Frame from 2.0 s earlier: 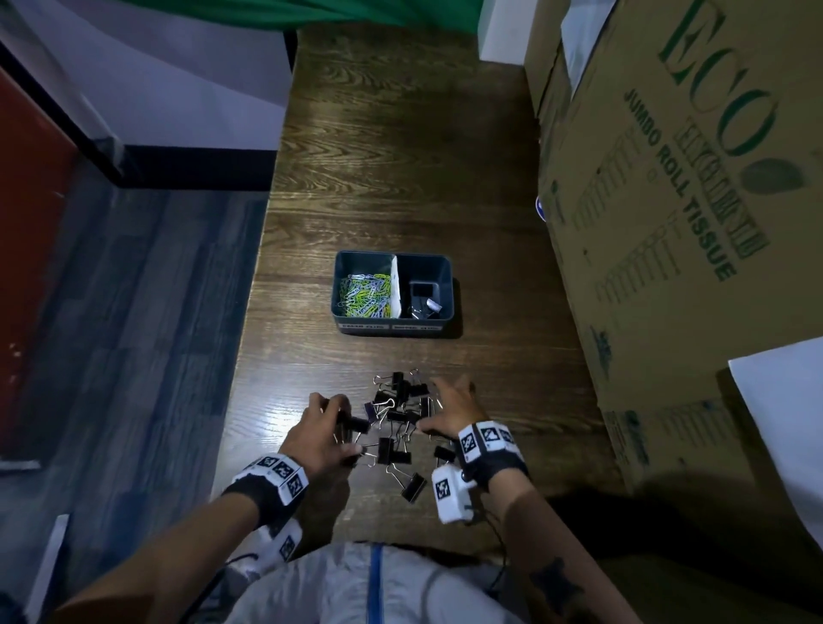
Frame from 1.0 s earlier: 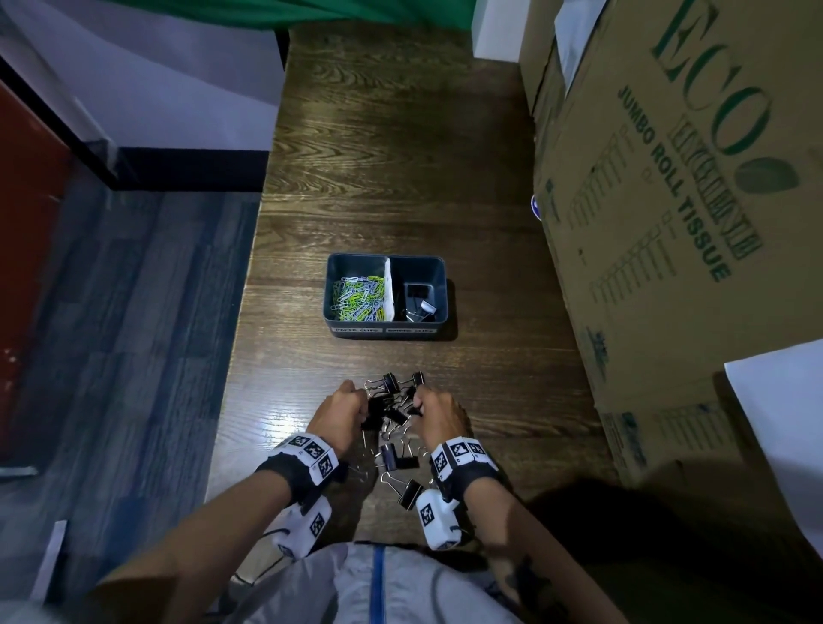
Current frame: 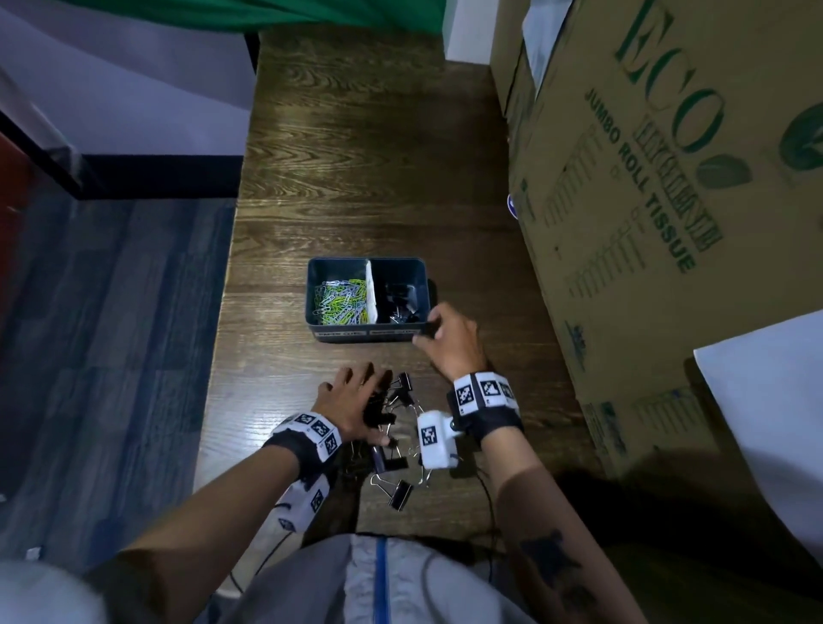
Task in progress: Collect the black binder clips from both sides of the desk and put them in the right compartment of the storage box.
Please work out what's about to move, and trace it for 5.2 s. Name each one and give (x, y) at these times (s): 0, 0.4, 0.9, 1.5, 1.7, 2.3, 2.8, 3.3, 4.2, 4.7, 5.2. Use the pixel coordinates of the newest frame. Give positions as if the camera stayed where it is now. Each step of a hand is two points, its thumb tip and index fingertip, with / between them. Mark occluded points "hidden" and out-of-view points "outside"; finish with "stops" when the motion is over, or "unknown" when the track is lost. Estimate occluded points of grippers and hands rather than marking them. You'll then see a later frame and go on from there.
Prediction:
black binder clip: hidden hidden (365, 391) (406, 313) (410, 278) hidden hidden hidden hidden hidden hidden
black binder clip: hidden hidden hidden hidden hidden hidden hidden (402, 408) (414, 291) (407, 285) hidden
left hand: (386, 445)/(382, 367) (369, 451)/(392, 387) (360, 427)/(376, 397) (395, 334)/(414, 327) (414, 289)/(419, 265) (362, 470)/(348, 394) (364, 449)/(376, 388) (364, 426)/(373, 394) (374, 326)/(382, 324) (356, 463)/(344, 383) (360, 431)/(366, 392)
right hand: (416, 337)/(428, 319) (429, 455)/(412, 387) (415, 434)/(400, 391) (431, 402)/(423, 406) (429, 364)/(424, 359) (417, 398)/(420, 355) (396, 449)/(400, 385) (411, 425)/(405, 388) (413, 291)/(418, 290) (395, 429)/(404, 360) (403, 419)/(382, 379)

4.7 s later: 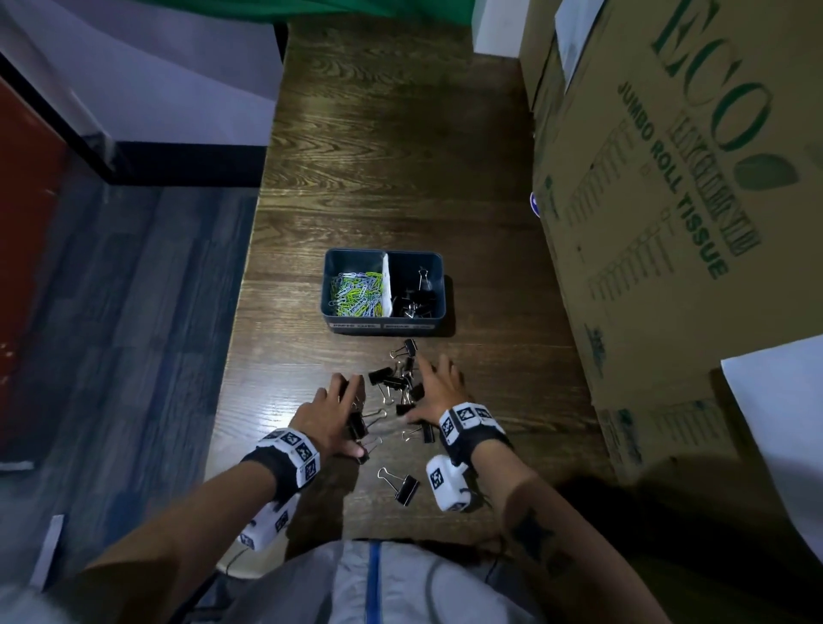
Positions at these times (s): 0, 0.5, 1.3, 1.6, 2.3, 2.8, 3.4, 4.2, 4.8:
black binder clip: hidden (371, 383) (408, 294) hidden hidden hidden hidden hidden hidden
black binder clip: hidden hidden hidden hidden hidden (385, 373) (406, 328) hidden hidden
left hand: (364, 454)/(356, 375) (369, 424)/(378, 385) (411, 301)/(411, 283) (403, 387)/(392, 340) (384, 414)/(411, 377) (384, 401)/(396, 378) (405, 341)/(415, 331) (378, 434)/(373, 377) (364, 449)/(366, 426)
right hand: (404, 424)/(417, 355) (413, 414)/(393, 373) (426, 352)/(429, 355) (438, 303)/(441, 299) (431, 422)/(415, 390) (436, 407)/(430, 410) (442, 335)/(444, 323) (390, 433)/(374, 385) (426, 418)/(422, 393)

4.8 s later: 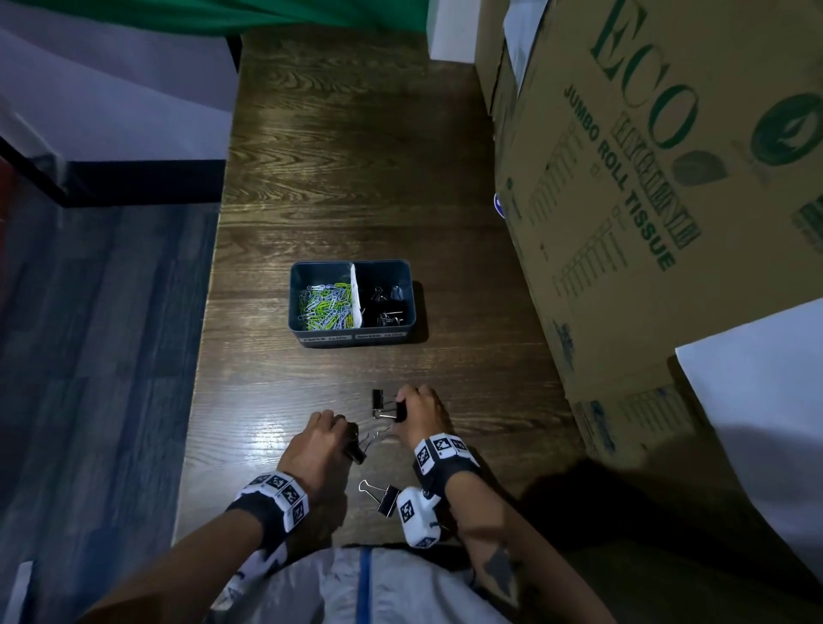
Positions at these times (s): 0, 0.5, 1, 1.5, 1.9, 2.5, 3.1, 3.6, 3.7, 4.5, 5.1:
black binder clip: (387, 501) (387, 501) (387, 501) (390, 498) (372, 459) hidden hidden hidden hidden hidden hidden
black binder clip: (351, 434) (366, 387) hidden hidden hidden hidden hidden hidden hidden hidden hidden
black binder clip: (399, 410) (414, 403) (397, 285) (389, 297) (389, 297) (389, 297) hidden hidden hidden hidden hidden
black binder clip: hidden hidden hidden (377, 396) (386, 400) (398, 406) (414, 432) (401, 309) hidden hidden hidden
black binder clip: hidden hidden hidden hidden (361, 433) (368, 412) (389, 296) hidden hidden hidden hidden
black binder clip: hidden (406, 428) (406, 428) (406, 428) (387, 423) (395, 424) hidden hidden hidden (417, 442) (410, 301)
left hand: (343, 464)/(343, 440) (344, 394)/(359, 395) (369, 371)/(366, 359) (400, 512)/(382, 431) (358, 474)/(376, 432) (361, 442)/(361, 409) (392, 333)/(388, 311) (380, 475)/(394, 454) (372, 484)/(390, 461) (393, 364)/(382, 345) (312, 478)/(298, 478)
right hand: (404, 426)/(398, 402) (414, 405)/(412, 411) (396, 291)/(406, 281) (424, 448)/(385, 391) (395, 426)/(376, 402) (413, 416)/(401, 402) (408, 419)/(410, 409) (395, 323)/(405, 308) (403, 358)/(404, 340) (407, 453)/(411, 443) (396, 307)/(404, 290)

